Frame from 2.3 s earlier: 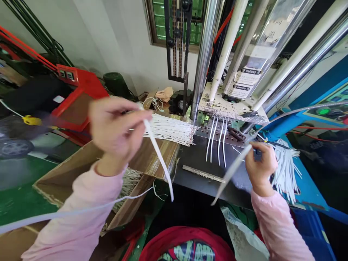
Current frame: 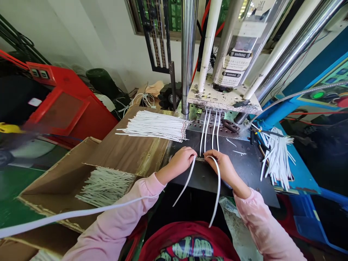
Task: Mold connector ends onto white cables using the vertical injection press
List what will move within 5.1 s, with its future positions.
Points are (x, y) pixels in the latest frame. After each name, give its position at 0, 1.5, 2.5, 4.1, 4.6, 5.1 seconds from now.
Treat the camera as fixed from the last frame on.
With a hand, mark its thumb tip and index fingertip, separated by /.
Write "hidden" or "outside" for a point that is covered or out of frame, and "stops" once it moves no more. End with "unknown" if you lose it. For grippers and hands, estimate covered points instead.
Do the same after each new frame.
slotted metal jig bar: (200, 159) (192, 164) (192, 164) (198, 164) (194, 144) (181, 123)
white cable: (188, 181) (187, 188) (187, 188) (189, 186) (184, 161) (171, 156)
white cable: (219, 190) (196, 188) (196, 188) (203, 179) (200, 160) (191, 147)
white cable: hidden hidden (128, 196) (179, 191) (175, 163) (156, 162)
white cable: hidden hidden (255, 169) (202, 196) (204, 166) (188, 154)
left hand: (193, 155)/(197, 158) (176, 141)/(176, 143) (130, 153)/(127, 149) (183, 165)/(189, 163) (178, 148)/(182, 146) (166, 131)/(166, 127)
right hand: (207, 158)/(203, 156) (188, 140)/(184, 141) (286, 136)/(290, 129) (214, 156)/(210, 148) (219, 108)/(221, 104) unknown

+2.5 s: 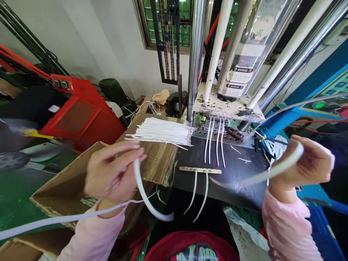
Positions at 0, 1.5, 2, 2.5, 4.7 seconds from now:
slotted metal jig bar: (200, 170) (204, 170) (201, 150) (189, 130) hidden
bunch of four white cables: (214, 142) (214, 142) (214, 142) hidden (211, 206)
white cable: (194, 194) (195, 192) (189, 169) (176, 163) (209, 150)
white cable: (206, 197) (209, 186) (205, 169) (194, 156) (216, 150)
white cable: (144, 196) (184, 199) (179, 172) (161, 169) (204, 152)
white cable: (261, 176) (207, 205) (208, 176) (192, 162) (219, 153)
left hand: (145, 157)/(145, 153) (189, 171)/(195, 168) (185, 154)/(189, 152) (175, 137)/(175, 133) (212, 122)/(213, 121)
right hand: (290, 144)/(293, 138) (220, 163)/(216, 155) (223, 116)/(225, 112) unknown

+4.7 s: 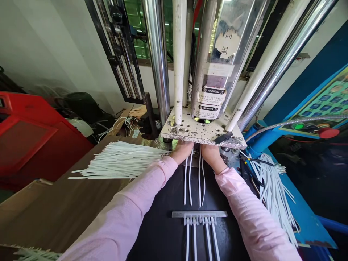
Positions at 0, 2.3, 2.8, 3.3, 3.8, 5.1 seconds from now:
slotted metal jig bar: (199, 214) (199, 214) (199, 214) (199, 214) (199, 213) (179, 212)
bunch of four white cables: (201, 239) (201, 239) (201, 239) (201, 239) (206, 246) (176, 239)
white cable: (190, 178) (188, 185) stops
thin white plastic scraps: (226, 186) (226, 186) (226, 186) (221, 179) outside outside

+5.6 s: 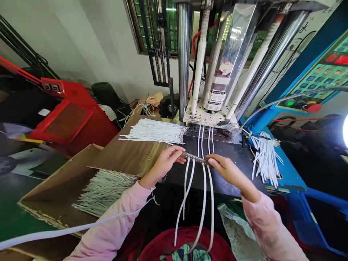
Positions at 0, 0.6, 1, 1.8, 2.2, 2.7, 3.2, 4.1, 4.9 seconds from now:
slotted metal jig bar: (195, 158) (188, 151) (197, 143) (208, 146) (192, 166) (189, 167) (189, 167) (189, 167) (192, 169)
bunch of four white cables: (196, 199) (184, 195) (178, 197) (178, 183) (102, 113) (137, 145) (138, 142) stops
white cable: hidden hidden hidden hidden hidden hidden hidden (131, 118) (189, 211)
white cable: hidden hidden hidden hidden hidden hidden hidden (254, 183) (217, 211)
left hand: (184, 151)/(184, 151) (188, 161)/(186, 173) (183, 168)/(182, 183) (187, 167)/(191, 179) (121, 108)/(114, 82) (160, 167)/(167, 155) (178, 128)/(179, 129) (128, 101)/(131, 88) (187, 167)/(191, 168)
right hand: (210, 160)/(207, 161) (195, 154)/(199, 156) (201, 150)/(204, 153) (209, 152)/(210, 157) (200, 170)/(196, 167) (184, 144)/(183, 143) (181, 142)/(182, 144) (243, 145)/(246, 142) (200, 170)/(198, 171)

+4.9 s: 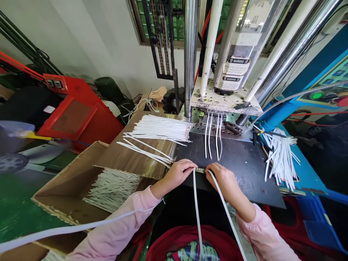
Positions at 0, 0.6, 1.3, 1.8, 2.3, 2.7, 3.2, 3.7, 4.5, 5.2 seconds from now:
white cable: (197, 214) (203, 209) (202, 206) (202, 206) (202, 206) (202, 206) (202, 206) (202, 206) (202, 212) (202, 210)
white cable: (228, 216) (223, 212) (221, 210) (221, 210) (221, 210) (221, 210) (221, 210) (221, 210) (222, 218) (221, 213)
white cable: hidden hidden hidden (196, 134) (188, 140) (180, 145) (125, 96) (147, 188) (170, 193) (185, 202)
white cable: hidden hidden hidden (195, 156) (199, 154) (218, 154) (308, 149) (250, 220) (222, 210) (234, 205)
left hand: (195, 168)/(199, 169) (195, 170)/(196, 172) (179, 139)/(182, 139) (189, 136)/(189, 138) (204, 132)/(203, 134) (196, 116)/(196, 115) (110, 84)/(104, 77) (146, 145)/(151, 137) (190, 167)/(193, 168) (190, 166)/(195, 168)
right hand: (209, 171)/(206, 172) (207, 172)/(206, 174) (186, 144)/(187, 146) (227, 159)/(226, 160) (225, 155)/(222, 154) (258, 150)/(255, 144) (341, 179)/outside (250, 178)/(246, 173) (213, 172)/(209, 173) (215, 169)/(212, 170)

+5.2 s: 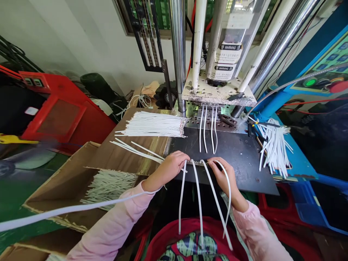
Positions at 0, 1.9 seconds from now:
slotted metal jig bar: (197, 162) (183, 130)
white cable: (204, 130) (220, 156)
white cable: (212, 130) (228, 157)
white cable: (200, 129) (214, 159)
white cable: (216, 131) (234, 155)
white cable: (200, 203) (175, 160)
white cable: (217, 204) (184, 156)
white cable: (181, 197) (163, 158)
white cable: (229, 196) (196, 157)
left hand: (185, 161)/(190, 163) (170, 133)/(170, 130)
right hand: (210, 162)/(208, 163) (227, 111)/(226, 118)

